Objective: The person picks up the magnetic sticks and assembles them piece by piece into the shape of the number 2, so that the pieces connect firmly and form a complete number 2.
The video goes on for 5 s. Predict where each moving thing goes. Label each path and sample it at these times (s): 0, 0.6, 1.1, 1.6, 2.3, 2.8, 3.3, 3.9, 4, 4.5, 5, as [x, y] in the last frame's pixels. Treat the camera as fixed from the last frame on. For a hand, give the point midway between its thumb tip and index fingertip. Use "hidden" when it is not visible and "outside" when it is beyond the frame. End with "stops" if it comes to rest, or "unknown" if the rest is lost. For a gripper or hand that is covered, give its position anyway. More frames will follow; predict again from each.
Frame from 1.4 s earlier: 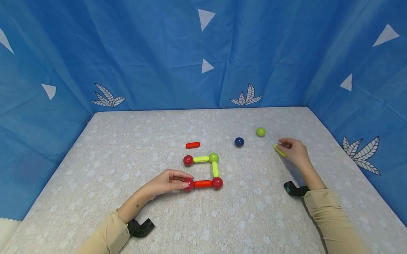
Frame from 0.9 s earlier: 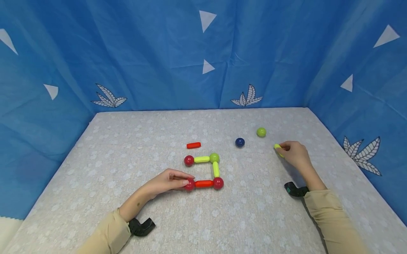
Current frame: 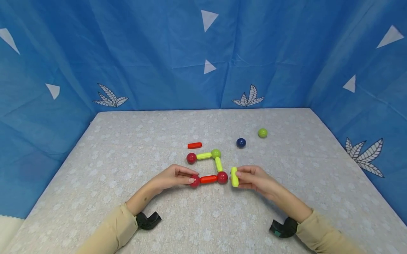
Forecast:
yellow-green magnetic stick: [235, 177] [200, 204] [197, 196] [197, 196] [196, 194] [196, 194] [196, 194] [196, 194] [196, 194] [197, 189] [198, 187]
blue magnetic ball: [241, 143] [241, 143] [241, 143] [241, 143] [241, 143] [241, 143] [240, 143] [242, 143] [241, 145] [226, 169] [211, 199]
right hand: [234, 175] [198, 201] [195, 198] [196, 200] [238, 149] [243, 138] [242, 140] [244, 140] [243, 142] [226, 168] [209, 199]

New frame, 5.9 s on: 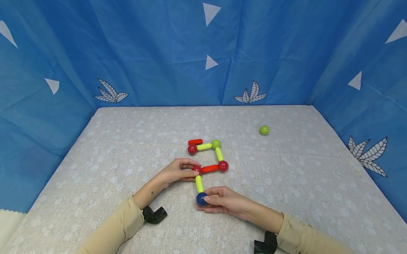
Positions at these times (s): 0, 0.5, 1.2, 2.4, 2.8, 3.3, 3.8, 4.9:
left hand: [199, 172] [198, 170] [196, 185] [201, 188] stops
right hand: [201, 200] [202, 199] [202, 199] [255, 138] [270, 124] [265, 127] stops

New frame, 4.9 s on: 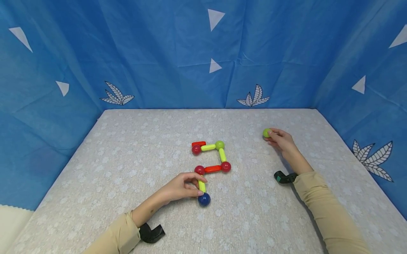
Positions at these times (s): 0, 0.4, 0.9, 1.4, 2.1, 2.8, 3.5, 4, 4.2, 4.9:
green magnetic ball: [267, 133] [267, 134] [259, 136] [245, 148] stops
red magnetic stick: [199, 144] [199, 144] [199, 144] [199, 144] [199, 144] [199, 144] [199, 144] [201, 141] [203, 140] [218, 142]
right hand: [271, 130] [270, 131] [262, 133] [246, 145] [237, 133] [204, 140] [201, 144] [205, 142] [207, 141] [222, 145]

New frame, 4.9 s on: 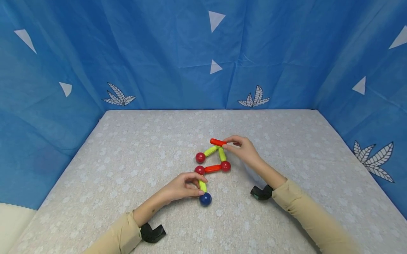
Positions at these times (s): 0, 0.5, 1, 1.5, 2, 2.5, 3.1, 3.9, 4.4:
green magnetic ball: [246, 147] [246, 147] [246, 147] [246, 147] [246, 148] [244, 163] [234, 190] stops
red magnetic stick: [218, 143] [223, 188] [220, 194] stops
left hand: [204, 190] [204, 190] [204, 190] [204, 190] [204, 190] [204, 190] [204, 190] [200, 155] [199, 152]
right hand: [222, 145] [229, 191] [225, 196] [240, 161] [245, 149] [243, 165] [231, 193] stops

